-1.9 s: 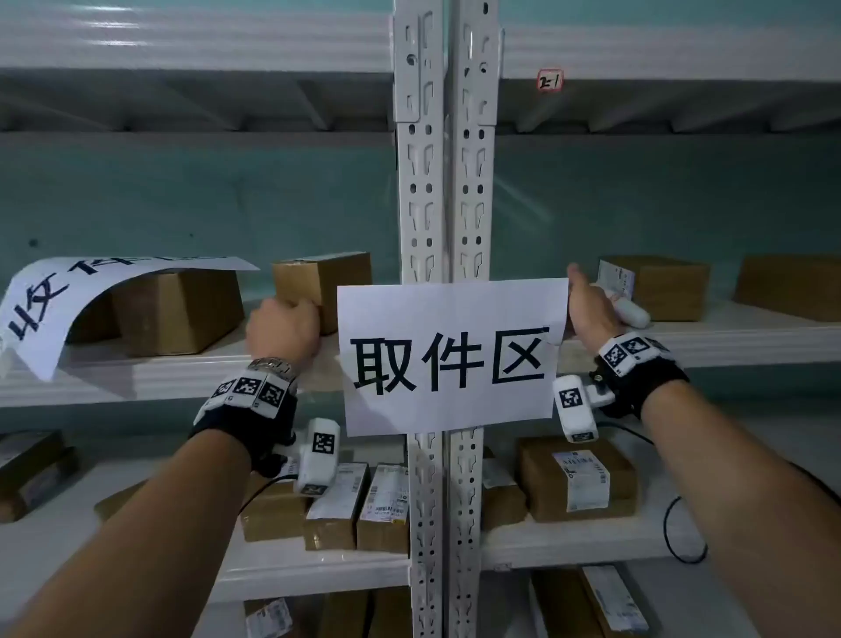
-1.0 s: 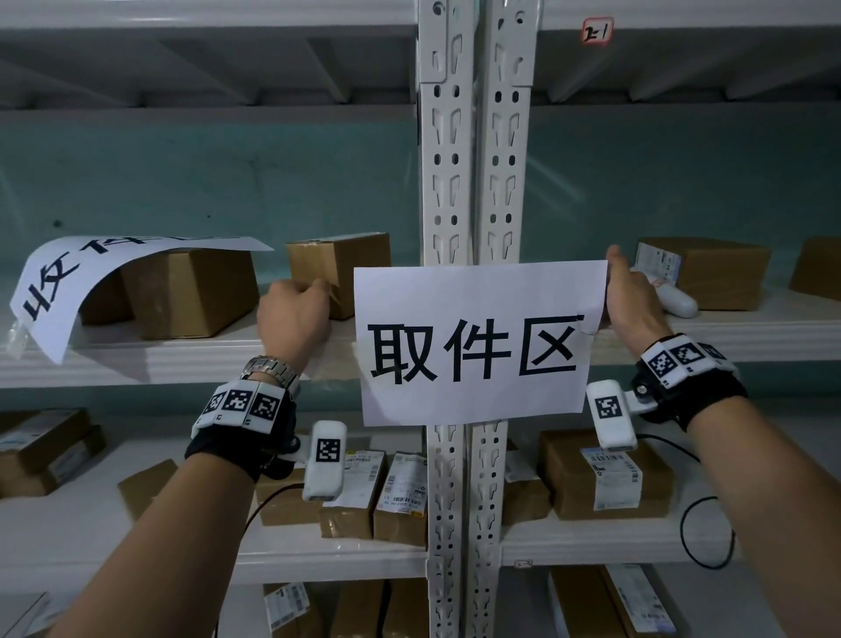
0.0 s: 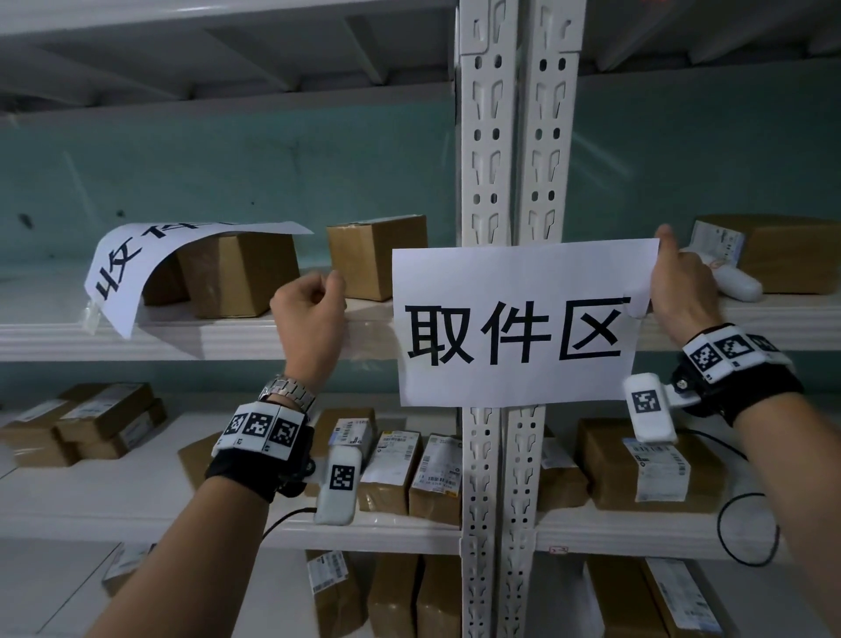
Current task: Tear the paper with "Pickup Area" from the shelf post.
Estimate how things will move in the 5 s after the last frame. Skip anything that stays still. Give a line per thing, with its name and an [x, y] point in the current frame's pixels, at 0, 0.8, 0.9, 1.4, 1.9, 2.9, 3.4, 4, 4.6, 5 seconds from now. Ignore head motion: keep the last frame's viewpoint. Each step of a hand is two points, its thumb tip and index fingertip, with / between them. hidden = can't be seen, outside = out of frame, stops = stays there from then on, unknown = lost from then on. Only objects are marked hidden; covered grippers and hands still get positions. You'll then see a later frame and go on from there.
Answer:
left hand: [336, 275]/[344, 307] [331, 369]/[356, 370] [350, 361]/[370, 369] [363, 349]/[378, 367] [368, 350]/[380, 372] [346, 340]/[372, 370] [378, 337]/[373, 366] [389, 335]/[384, 353] [376, 314]/[381, 338] [390, 303]/[379, 328]
right hand: [665, 228]/[640, 272] [665, 231]/[646, 275] [666, 229]/[647, 275] [663, 229]/[641, 274] [664, 229]/[641, 274] [661, 228]/[640, 275] [663, 228]/[636, 276] [665, 231]/[639, 268] [709, 221]/[635, 260] [649, 243]/[636, 278]

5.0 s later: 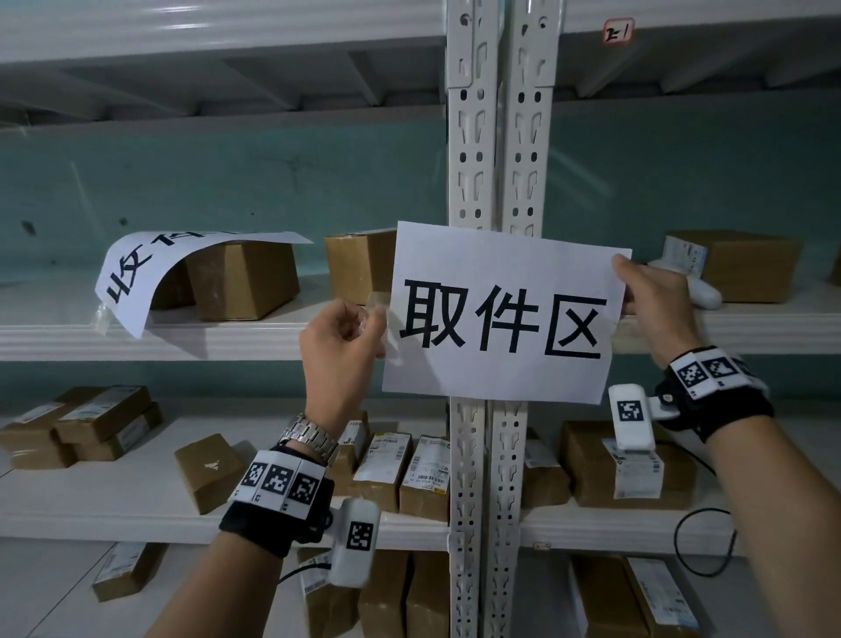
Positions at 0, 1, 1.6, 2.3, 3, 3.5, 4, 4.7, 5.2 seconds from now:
white paper sign reading 取件区 (Pickup Area): [503, 314] [498, 334] [497, 337] [517, 322] [548, 310] [544, 304] [551, 306] [558, 299] [581, 281]
left hand: [383, 306]/[373, 329] [374, 339]/[374, 347] [387, 334]/[389, 338] [419, 300]/[413, 315] [470, 277]/[456, 294] [465, 274]/[453, 292] [460, 270]/[443, 293] [450, 259]/[449, 271] [451, 246]/[451, 255]
right hand: [615, 255]/[608, 286] [599, 294]/[606, 278] [599, 293]/[606, 280] [610, 299]/[614, 280] [616, 326]/[621, 288] [627, 325]/[627, 292] [639, 320]/[632, 287] [660, 321]/[663, 279] [702, 286]/[696, 258]

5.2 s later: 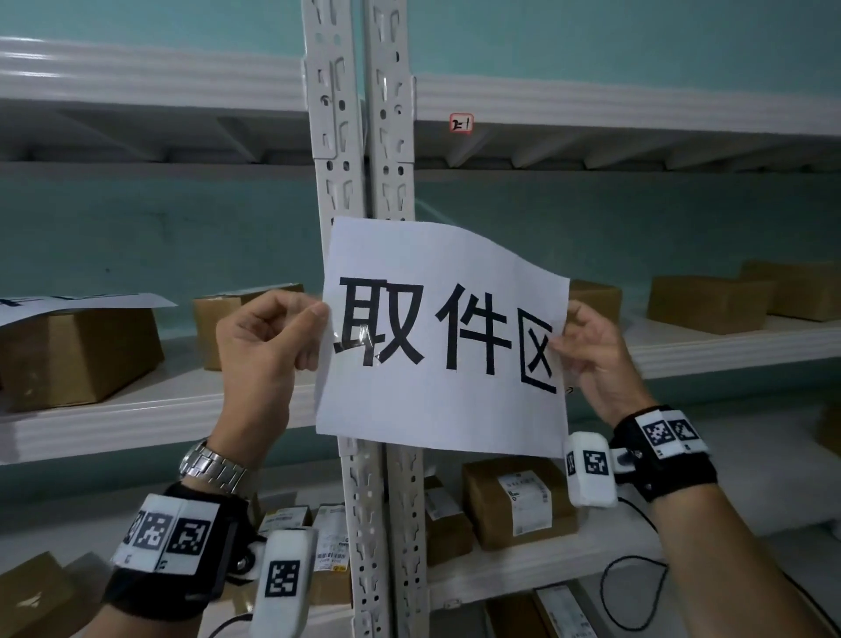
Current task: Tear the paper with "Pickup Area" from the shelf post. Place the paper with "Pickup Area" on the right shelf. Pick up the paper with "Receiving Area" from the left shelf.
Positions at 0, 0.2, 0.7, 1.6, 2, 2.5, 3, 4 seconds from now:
white paper sign reading 取件区 (Pickup Area): [449, 337] [458, 334] [496, 336] [594, 273] [578, 293] [568, 303] stops
white paper sign reading 收件区 (Receiving Area): [53, 304] [53, 304] [53, 304] [53, 304] [53, 304] [53, 304] [53, 304] outside
left hand: [321, 311]/[319, 321] [330, 304]/[325, 317] [347, 291]/[358, 314] [263, 287]/[284, 323] [199, 314]/[224, 348] [154, 339]/[180, 373] [109, 336]/[150, 370] [46, 322]/[68, 323]
right hand: [547, 335]/[544, 309] [560, 338]/[552, 316] [591, 329]/[597, 311] [638, 313]/[651, 318] [614, 309]/[620, 302] [581, 294]/[583, 290] [572, 301]/[570, 306] [539, 341]/[496, 371]

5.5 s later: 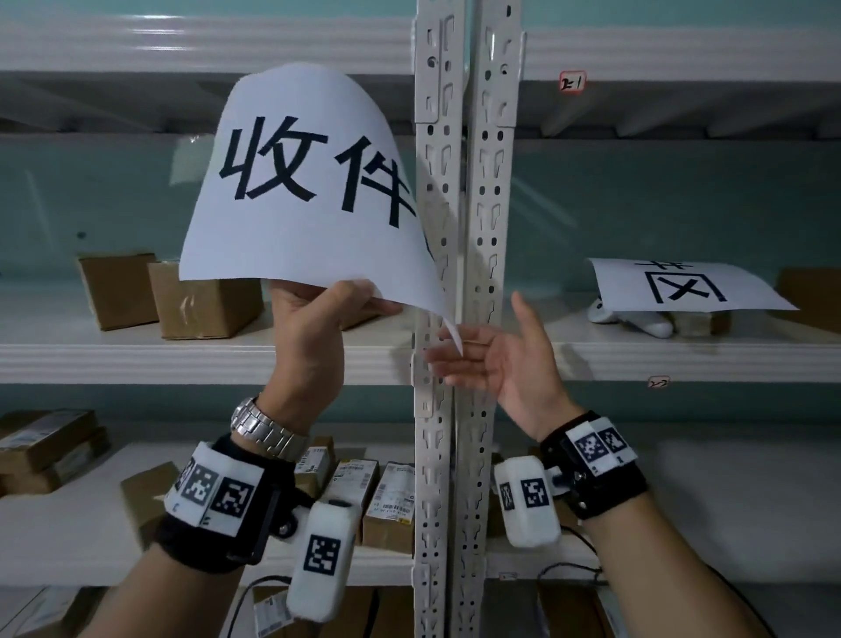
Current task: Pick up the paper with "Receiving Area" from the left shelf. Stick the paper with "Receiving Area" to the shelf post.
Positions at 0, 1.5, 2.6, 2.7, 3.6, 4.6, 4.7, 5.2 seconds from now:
white paper sign reading 收件区 (Receiving Area): [319, 191] [363, 250] [415, 275] [413, 280] [414, 290] [427, 421] [427, 416] [438, 374]
left hand: [373, 290]/[384, 302] [382, 316]/[380, 304] [323, 380]/[323, 341] [302, 374]/[308, 338] [314, 356]/[310, 351] [388, 367]/[384, 346] [393, 358]/[383, 345] [400, 324]/[385, 311]
right hand: [514, 294]/[439, 340] [527, 281]/[514, 260] [491, 268]/[499, 235] [495, 270]/[502, 236] [515, 257]/[525, 221] [504, 376]/[492, 349] [521, 368]/[517, 352] [645, 371]/[672, 355]

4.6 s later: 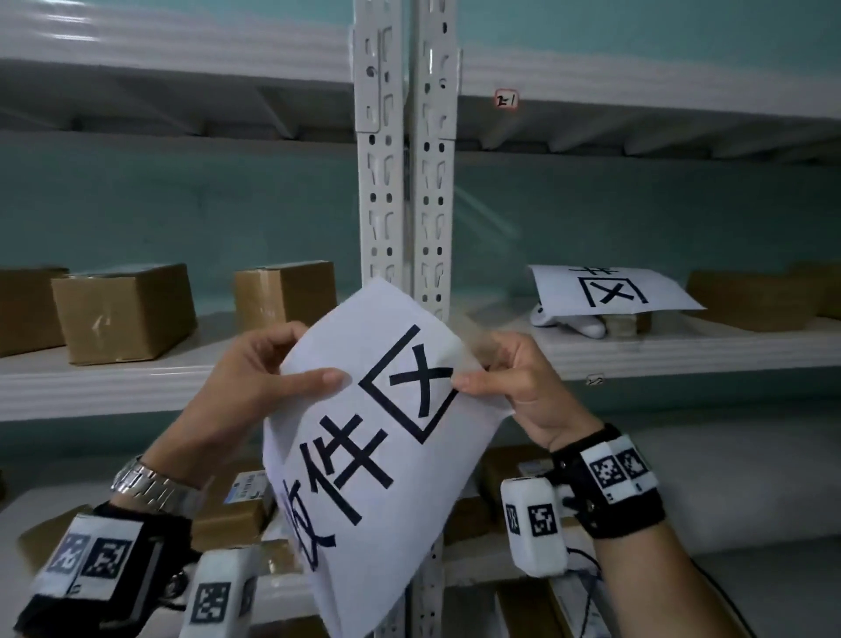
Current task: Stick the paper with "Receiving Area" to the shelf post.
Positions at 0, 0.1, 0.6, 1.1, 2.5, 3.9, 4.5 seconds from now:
white paper sign reading 收件区 (Receiving Area): [374, 441] [370, 434] [385, 384] [378, 371] [376, 416] [412, 374] [402, 350]
left hand: [336, 382]/[332, 360] [341, 372]/[330, 359] [347, 337]/[331, 324] [334, 329]/[317, 316] [355, 362]/[347, 345] [267, 367]/[261, 351] [253, 341]/[252, 334]
right hand: [453, 383]/[441, 357] [470, 374]/[466, 358] [583, 370]/[605, 354] [600, 364]/[616, 353] [510, 340]/[479, 329] [524, 332]/[534, 318] [514, 311]/[523, 298]

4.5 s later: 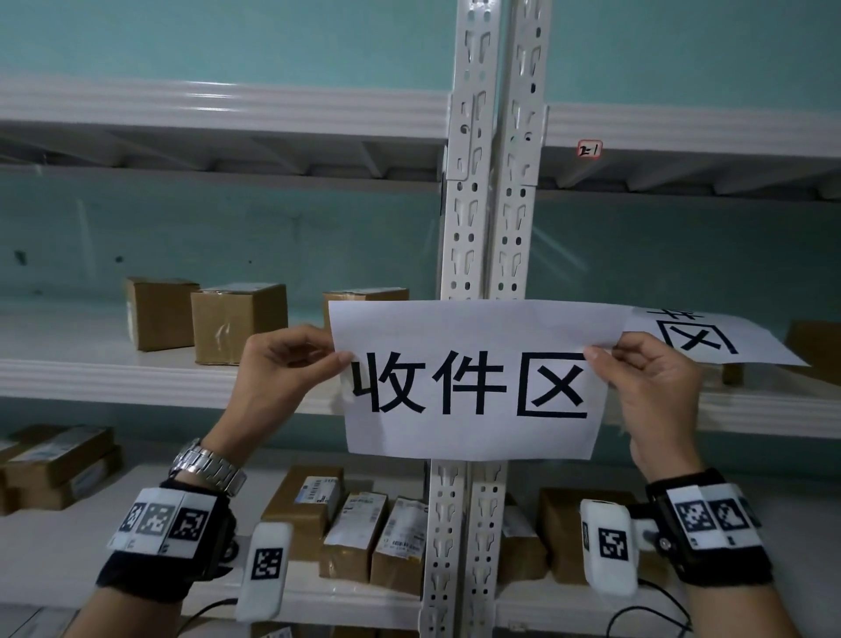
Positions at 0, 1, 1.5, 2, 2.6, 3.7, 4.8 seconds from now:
white paper sign reading 收件区 (Receiving Area): [476, 379] [471, 412] [469, 416] [462, 408] [457, 405] stops
left hand: [346, 359]/[345, 352] [354, 394]/[352, 378] [356, 403]/[352, 388] [344, 395]/[339, 365] [337, 390]/[320, 374] [333, 392]/[307, 378] [311, 348]/[306, 361]
right hand: [587, 352]/[597, 340] [568, 383]/[578, 373] [564, 395]/[573, 384] [554, 384]/[563, 376] [546, 384]/[556, 376] [541, 383]/[554, 375] [540, 380]/[554, 373]

